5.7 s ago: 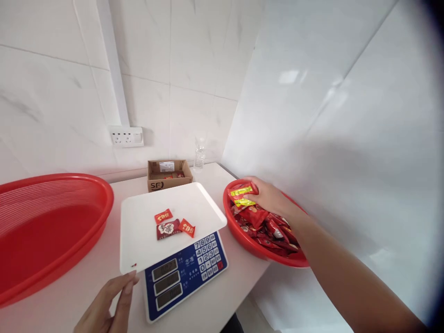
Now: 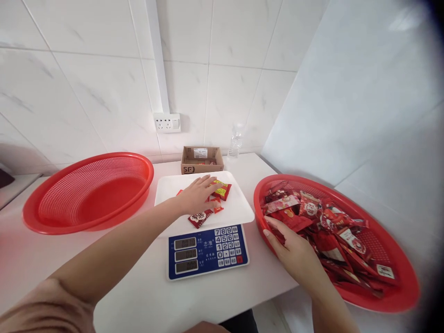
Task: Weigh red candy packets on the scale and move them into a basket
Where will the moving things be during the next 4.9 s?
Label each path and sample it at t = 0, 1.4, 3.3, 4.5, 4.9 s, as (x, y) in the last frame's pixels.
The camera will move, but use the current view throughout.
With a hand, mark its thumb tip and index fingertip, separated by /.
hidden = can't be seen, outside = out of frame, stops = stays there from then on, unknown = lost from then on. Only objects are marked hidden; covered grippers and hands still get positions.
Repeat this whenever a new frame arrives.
slim dark red candy packet: hidden hidden hidden (244, 194) (210, 194)
left hand: (220, 204)/(222, 186) (212, 184)/(212, 177) unknown
right hand: (267, 229)/(264, 219) (267, 231)/(264, 219) (301, 231)/(292, 228) (254, 193)/(255, 204) (203, 199)/(203, 184)

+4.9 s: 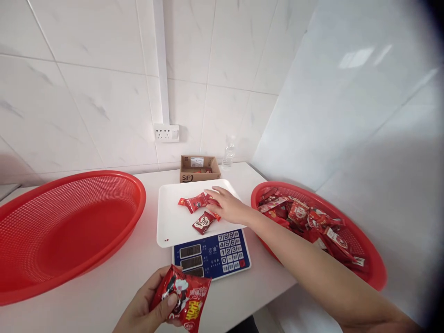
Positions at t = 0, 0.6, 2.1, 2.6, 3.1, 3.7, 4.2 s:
large red and yellow candy packet: hidden (185, 299) (262, 250) (289, 227) (281, 228) stops
right hand: (207, 205)/(205, 191) (193, 230)/(187, 208) (267, 258)/(261, 240) (291, 231)/(297, 224) (285, 234)/(286, 225) stops

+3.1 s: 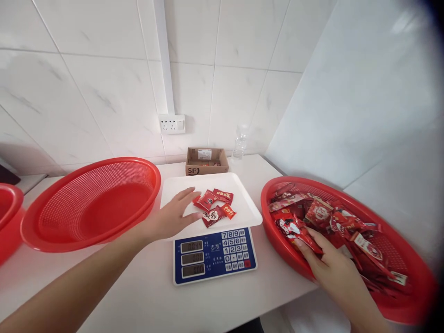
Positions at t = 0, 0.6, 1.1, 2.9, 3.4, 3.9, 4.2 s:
large red and yellow candy packet: (295, 230) (296, 231) (296, 232) hidden (295, 229) (246, 202) (200, 194)
left hand: (202, 212)/(200, 194) (209, 197)/(212, 194) (157, 181)/(153, 170) (136, 223)/(141, 201) unknown

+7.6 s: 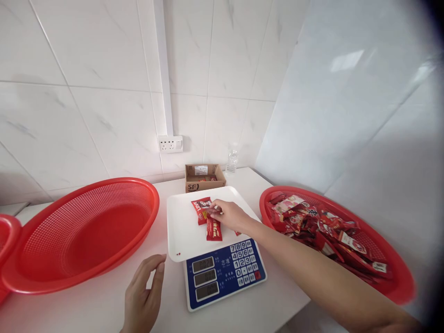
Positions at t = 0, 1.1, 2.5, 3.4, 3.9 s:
dark red packet with white label: (216, 210) (222, 224) (232, 226) stops
small orange-red candy packet: hidden hidden (229, 212) (223, 203) (222, 228)
right hand: (212, 213)/(210, 210) (216, 231)/(212, 220) (215, 190)/(216, 193) (225, 207)/(215, 202) (221, 216)/(216, 215)

